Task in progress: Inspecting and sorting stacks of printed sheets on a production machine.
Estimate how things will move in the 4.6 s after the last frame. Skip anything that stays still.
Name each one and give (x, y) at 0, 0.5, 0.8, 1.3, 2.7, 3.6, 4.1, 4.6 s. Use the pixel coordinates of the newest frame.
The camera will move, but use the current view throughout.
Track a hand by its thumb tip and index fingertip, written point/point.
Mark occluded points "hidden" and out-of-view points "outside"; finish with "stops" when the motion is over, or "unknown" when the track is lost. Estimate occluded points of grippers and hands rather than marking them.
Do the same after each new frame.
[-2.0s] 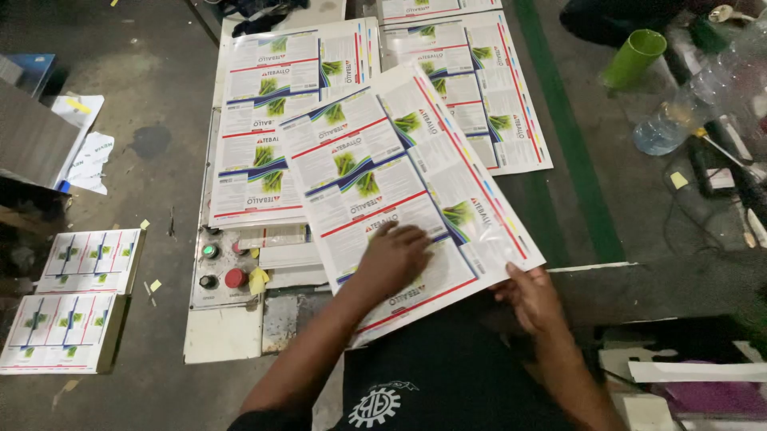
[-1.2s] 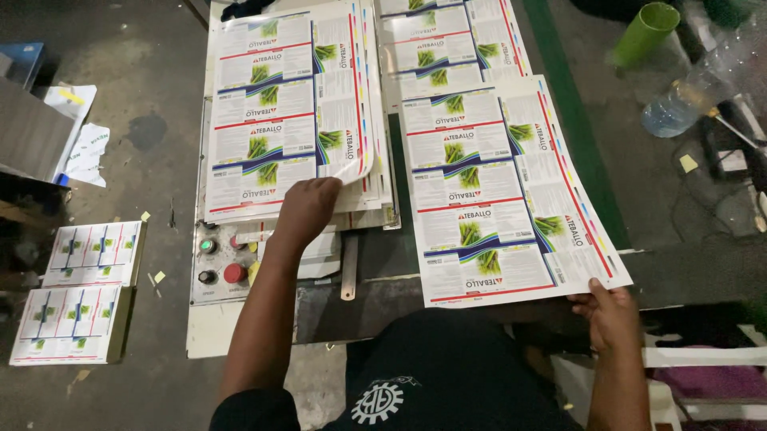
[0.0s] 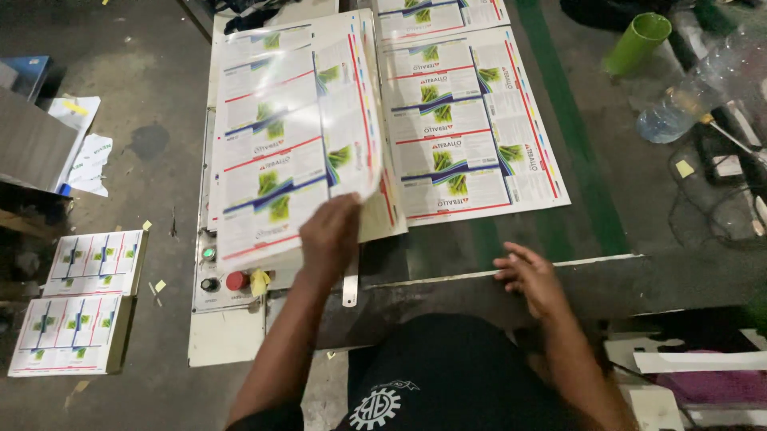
printed label sheet: (300, 138) (375, 187) (454, 175) (507, 193) (436, 58) stops
printed label sheet: hidden (259, 172) (293, 165) (305, 144) (372, 196) (496, 186) (494, 190) (477, 159)
printed label sheet: hidden hidden hidden hidden (272, 111) (272, 111) (281, 112) (290, 130)
left hand: (356, 207)/(356, 201) (447, 274)/(443, 255) (381, 240)/(377, 228) (340, 219)/(338, 213) (463, 277)/(455, 265) (349, 205)/(346, 195) (316, 171)/(312, 173) (323, 186)/(319, 182)
right hand: (512, 258)/(506, 245) (486, 252)/(476, 250) (563, 258)/(560, 248) (603, 283)/(600, 274) (477, 261)/(469, 260) (590, 279)/(586, 269) (584, 283)/(583, 273) (551, 236)/(547, 230)

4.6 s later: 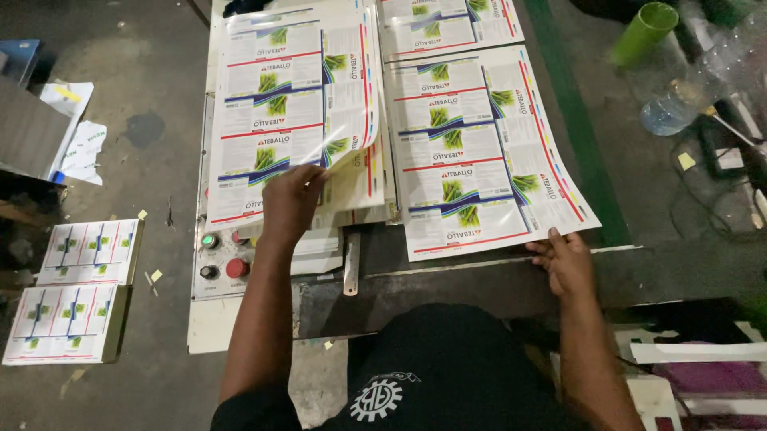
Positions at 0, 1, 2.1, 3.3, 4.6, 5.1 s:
printed label sheet: (482, 150) (445, 13) (445, 13) (445, 13) hidden hidden
printed label sheet: (294, 114) (378, 175) (497, 187) (459, 28) stops
printed label sheet: hidden (283, 234) (308, 156) (366, 184) (494, 177) (490, 145)
printed label sheet: hidden (282, 43) (282, 43) (282, 43) (293, 96) (290, 103)
left hand: (325, 175)/(320, 171) (450, 266)/(446, 247) (367, 249)/(344, 205) (464, 274)/(459, 254) (320, 157)/(316, 157) (273, 148)/(274, 148)
right hand: (551, 230)/(548, 224) (488, 239)/(479, 235) (586, 273)/(582, 266) (473, 255)/(466, 245) (587, 278)/(589, 265) (554, 234)/(552, 224)

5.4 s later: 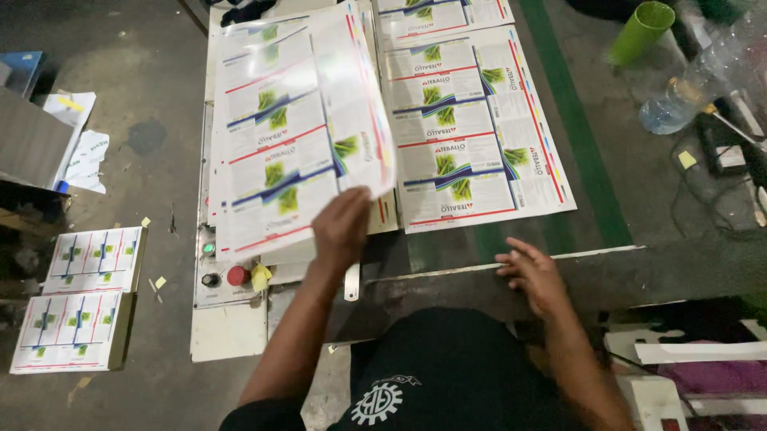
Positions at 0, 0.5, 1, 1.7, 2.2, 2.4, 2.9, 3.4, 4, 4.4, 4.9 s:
printed label sheet: (306, 138) (388, 175) (497, 184) (496, 187) (486, 152) (452, 41) stops
printed label sheet: hidden (262, 159) (303, 142) (303, 143) (302, 153) (311, 163) (388, 182) (490, 183) (510, 183) (492, 178) (455, 38)
printed label sheet: hidden (286, 32) (286, 32) (286, 32) (286, 32) (286, 32) (286, 32) (286, 32) (296, 111) (288, 106) (302, 157)
left hand: (367, 201)/(366, 194) (448, 270)/(447, 253) (360, 242)/(354, 210) (341, 204)/(335, 203) (337, 199)/(335, 196) (367, 217)/(365, 212) (459, 276)/(455, 257) (354, 211)/(344, 190) (331, 198)/(335, 192) (307, 176)/(304, 178) (346, 211)/(340, 211)
right hand: (514, 255)/(509, 240) (489, 247)/(480, 243) (590, 271)/(590, 261) (586, 281)/(584, 272) (563, 235)/(558, 228) (541, 251)/(540, 239) (489, 248)/(481, 243) (589, 260)/(589, 248) (600, 277)/(597, 267) (577, 268)/(574, 259) (559, 240)/(566, 229)

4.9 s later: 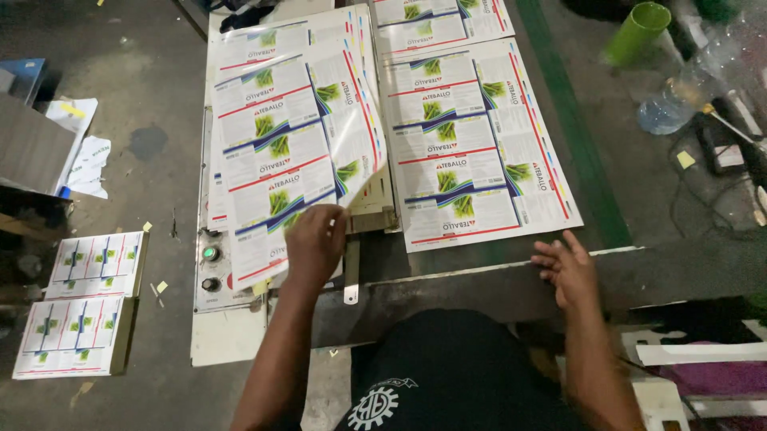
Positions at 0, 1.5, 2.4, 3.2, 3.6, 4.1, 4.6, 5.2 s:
printed label sheet: (300, 162) (512, 191) (481, 152) (422, 49) stops
printed label sheet: (282, 38) (295, 116) (295, 150) (378, 201) (462, 194) (492, 192) (479, 180) (444, 50)
printed label sheet: hidden hidden hidden (255, 117) (255, 117) (277, 122) (294, 135) (295, 189)
left hand: (344, 215)/(339, 214) (331, 199)/(333, 192) (337, 204)/(333, 202) (449, 273)/(448, 262) (355, 213)/(343, 191) (326, 192)/(325, 191) (334, 200)/(330, 200) (393, 243)/(393, 234)
right hand: (557, 243)/(564, 232) (599, 281)/(594, 273) (548, 225)/(545, 221) (495, 259)/(485, 255) (566, 266)/(563, 257) (589, 281)/(585, 271) (569, 272)/(567, 265) (518, 259)/(514, 247)

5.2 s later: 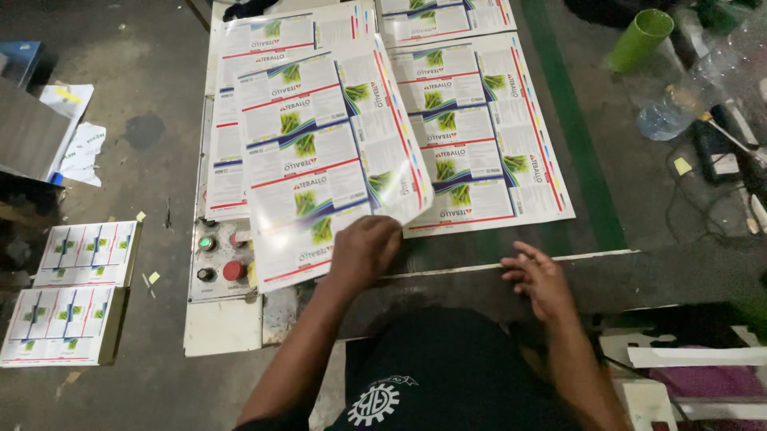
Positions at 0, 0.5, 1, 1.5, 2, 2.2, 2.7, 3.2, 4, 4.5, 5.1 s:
printed label sheet: (330, 162) (396, 187) (493, 185) (507, 185) (496, 175) (494, 156) (460, 40) stops
printed label sheet: (278, 38) (278, 38) (278, 38) (296, 108) (304, 117) (309, 137) (355, 177) (423, 193) (513, 192) (500, 183) (439, 29)
printed label sheet: hidden hidden hidden hidden hidden hidden (286, 82) (286, 82) (305, 114) (298, 111) (311, 171)
left hand: (396, 236)/(397, 228) (448, 271)/(444, 253) (354, 207)/(349, 186) (330, 182)/(328, 183) (334, 190)/(330, 191) (345, 199)/(342, 200) (427, 258)/(428, 247) (423, 248)/(419, 237) (341, 197)/(341, 192) (327, 180)/(325, 183) (390, 239)/(387, 232)
right hand: (519, 256)/(516, 245) (496, 259)/(489, 250) (579, 272)/(576, 264) (587, 281)/(584, 273) (574, 269)/(570, 259) (565, 237)/(562, 231) (493, 265)/(485, 251) (524, 260)/(516, 254) (598, 285)/(594, 276) (574, 273)/(570, 266) (534, 258)/(530, 245)

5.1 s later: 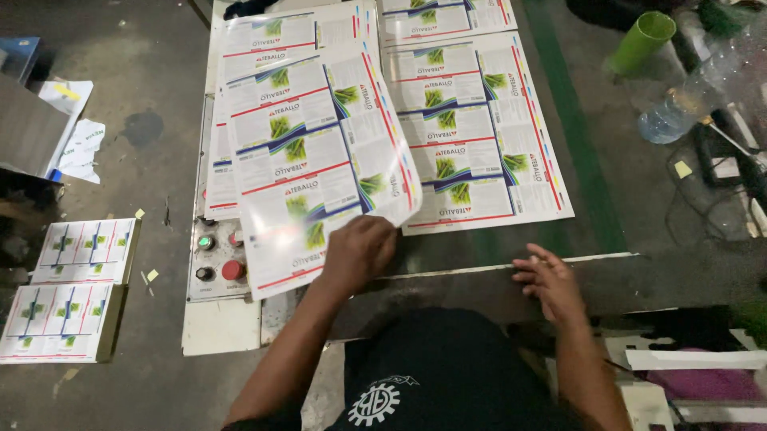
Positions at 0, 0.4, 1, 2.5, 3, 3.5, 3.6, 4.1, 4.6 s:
printed label sheet: (318, 165) (379, 191) (502, 192) (455, 51) stops
printed label sheet: (282, 36) (282, 36) (282, 36) (311, 153) (382, 186) (493, 179) (501, 185) (504, 188) (483, 166)
printed label sheet: hidden hidden hidden (290, 99) (290, 99) (290, 99) (290, 99) (303, 108) (321, 124)
left hand: (392, 237)/(388, 231) (474, 282)/(472, 268) (356, 201)/(349, 181) (371, 221)/(367, 218) (474, 285)/(469, 269) (355, 196)/(349, 178) (352, 199)/(345, 180) (333, 174)/(330, 178) (349, 191)/(345, 190)
right hand: (534, 259)/(529, 246) (488, 266)/(479, 262) (586, 276)/(583, 267) (545, 253)/(544, 240) (488, 263)/(479, 267) (587, 268)/(584, 258) (595, 274)/(590, 266) (595, 282)/(590, 274) (570, 249)/(568, 242)

